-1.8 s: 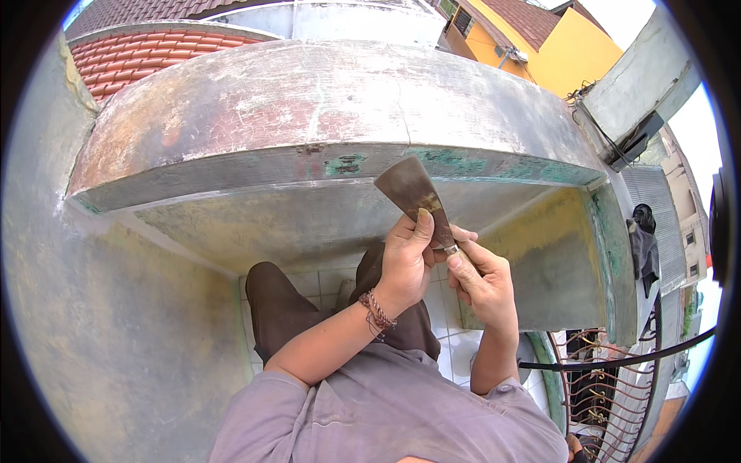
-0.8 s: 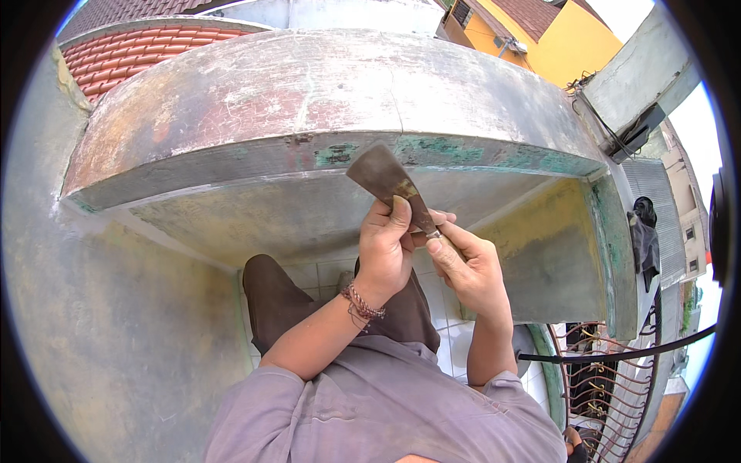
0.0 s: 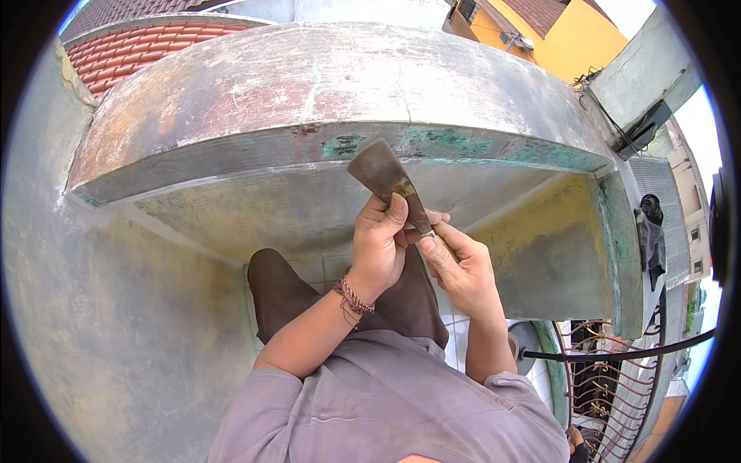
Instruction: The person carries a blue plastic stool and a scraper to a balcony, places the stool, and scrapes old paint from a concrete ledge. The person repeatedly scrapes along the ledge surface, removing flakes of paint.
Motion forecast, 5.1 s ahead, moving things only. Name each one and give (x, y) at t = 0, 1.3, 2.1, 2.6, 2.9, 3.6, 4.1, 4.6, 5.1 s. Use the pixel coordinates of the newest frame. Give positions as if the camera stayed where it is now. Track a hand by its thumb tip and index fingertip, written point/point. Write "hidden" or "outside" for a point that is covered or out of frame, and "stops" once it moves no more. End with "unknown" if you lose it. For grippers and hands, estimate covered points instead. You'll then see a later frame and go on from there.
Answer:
metal paint scraper with wooden handle: (413, 211) (417, 245) (475, 189) (465, 190) (458, 180) (490, 181) (452, 161) (463, 190) (467, 205)
left hand: (399, 198)/(417, 201) (408, 267)/(427, 274) (211, 70)/(194, 52) (263, 36)/(242, 32) stops
right hand: (430, 241)/(424, 216) (541, 274)/(487, 278) (598, 306)/(520, 280) (564, 316)/(497, 284) (570, 310)/(502, 281) (535, 327)/(493, 296) (537, 283)/(467, 263) (581, 332)/(504, 297) (564, 351)/(499, 303)

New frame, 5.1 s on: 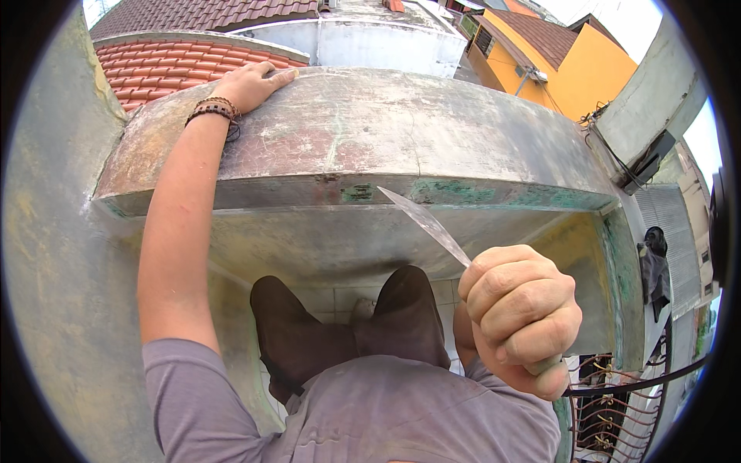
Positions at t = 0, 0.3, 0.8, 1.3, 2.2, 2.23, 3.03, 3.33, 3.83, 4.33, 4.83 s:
metal paint scraper with wooden handle: (457, 253) (447, 251) (420, 234) (438, 223) (437, 227) (436, 227) (405, 224) (430, 229) (485, 245) (456, 232) (427, 230)
right hand: (535, 377)/(482, 336) (516, 378)/(470, 333) (505, 364)/(459, 323) (478, 369)/(452, 329) (482, 392)/(451, 344) (483, 385)/(451, 339) (470, 337)/(434, 305) (517, 387)/(460, 337) (582, 328)/(516, 306) (572, 308)/(506, 290) (545, 309)/(479, 293)

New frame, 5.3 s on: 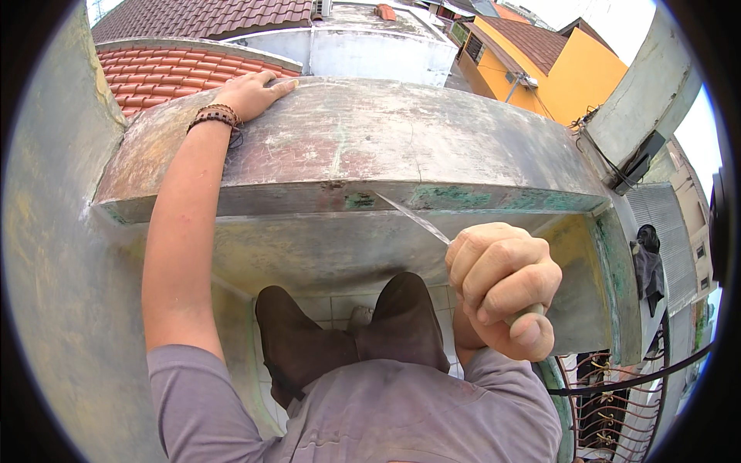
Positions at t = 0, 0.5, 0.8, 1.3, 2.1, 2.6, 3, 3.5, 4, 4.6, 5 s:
metal paint scraper with wooden handle: (440, 236) (422, 234) (414, 232) (401, 228) (432, 261) (410, 254) (397, 242) (413, 255) (387, 238) (389, 236) (430, 253)
right hand: (501, 322)/(468, 305) (505, 367)/(468, 333) (499, 350)/(461, 323) (491, 351)/(450, 320) (501, 393)/(459, 348) (462, 390)/(438, 350) (445, 362)/(423, 332) (508, 388)/(464, 349) (463, 345)/(434, 317) (459, 308)/(431, 295) (488, 353)/(453, 327)

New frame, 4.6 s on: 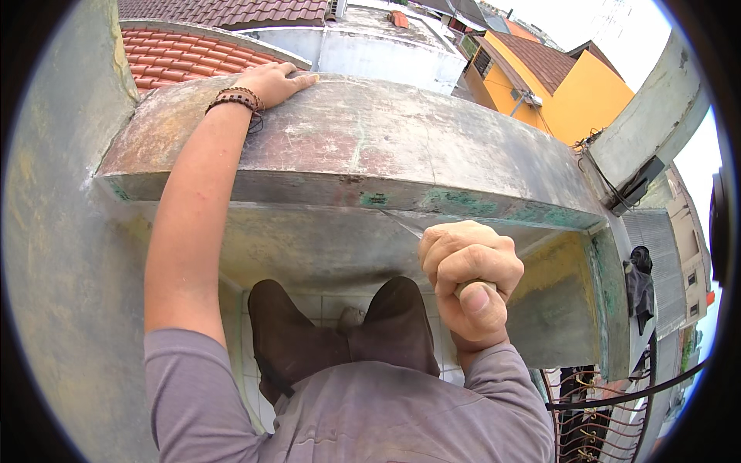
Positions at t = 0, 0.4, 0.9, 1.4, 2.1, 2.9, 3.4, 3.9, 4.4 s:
metal paint scraper with wooden handle: (416, 231) (453, 252) (441, 236) (433, 237) (437, 243) (426, 242) (441, 251) (410, 234) (441, 237)
right hand: (480, 305)/(448, 294) (504, 350)/(468, 326) (507, 356)/(470, 320) (502, 356)/(461, 322) (494, 362)/(459, 325) (485, 374)/(450, 330) (512, 373)/(463, 327) (483, 322)/(448, 302) (512, 317)/(472, 300)

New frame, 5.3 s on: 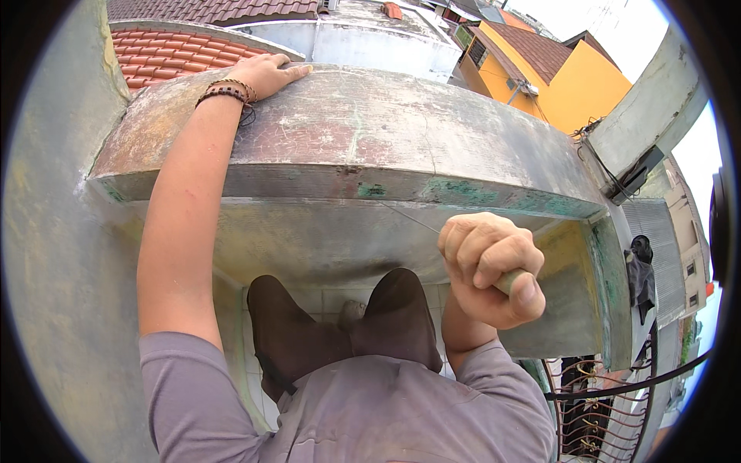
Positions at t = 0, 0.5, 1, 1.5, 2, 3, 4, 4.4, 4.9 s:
metal paint scraper with wooden handle: (433, 229) (465, 250) (422, 224) (376, 220) (406, 242) (426, 235) (431, 244) (435, 244) (449, 246)
right hand: (537, 312)/(483, 292) (554, 337)/(497, 316) (509, 375)/(465, 325) (453, 374)/(426, 323) (464, 372)/(433, 331) (466, 366)/(447, 325) (500, 376)/(466, 337) (480, 358)/(452, 316) (521, 348)/(478, 322)

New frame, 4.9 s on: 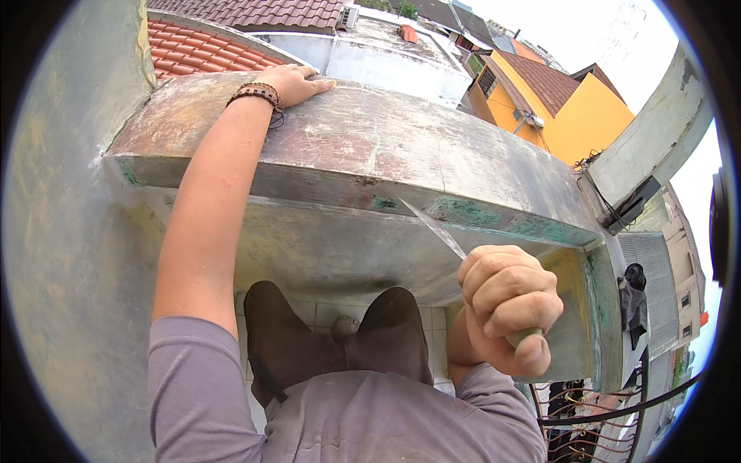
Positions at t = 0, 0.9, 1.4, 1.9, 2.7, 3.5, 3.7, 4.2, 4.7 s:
metal paint scraper with wooden handle: (456, 249) (483, 266) (444, 241) (455, 242) (470, 268) (458, 255) (457, 245) (448, 234) (461, 262)
right hand: (519, 337)/(478, 318) (550, 346)/(504, 327) (522, 326)/(480, 312) (518, 322)/(473, 303) (540, 374)/(497, 347) (522, 357)/(486, 334) (522, 352)/(481, 325) (494, 329)/(457, 308) (504, 381)/(475, 344)

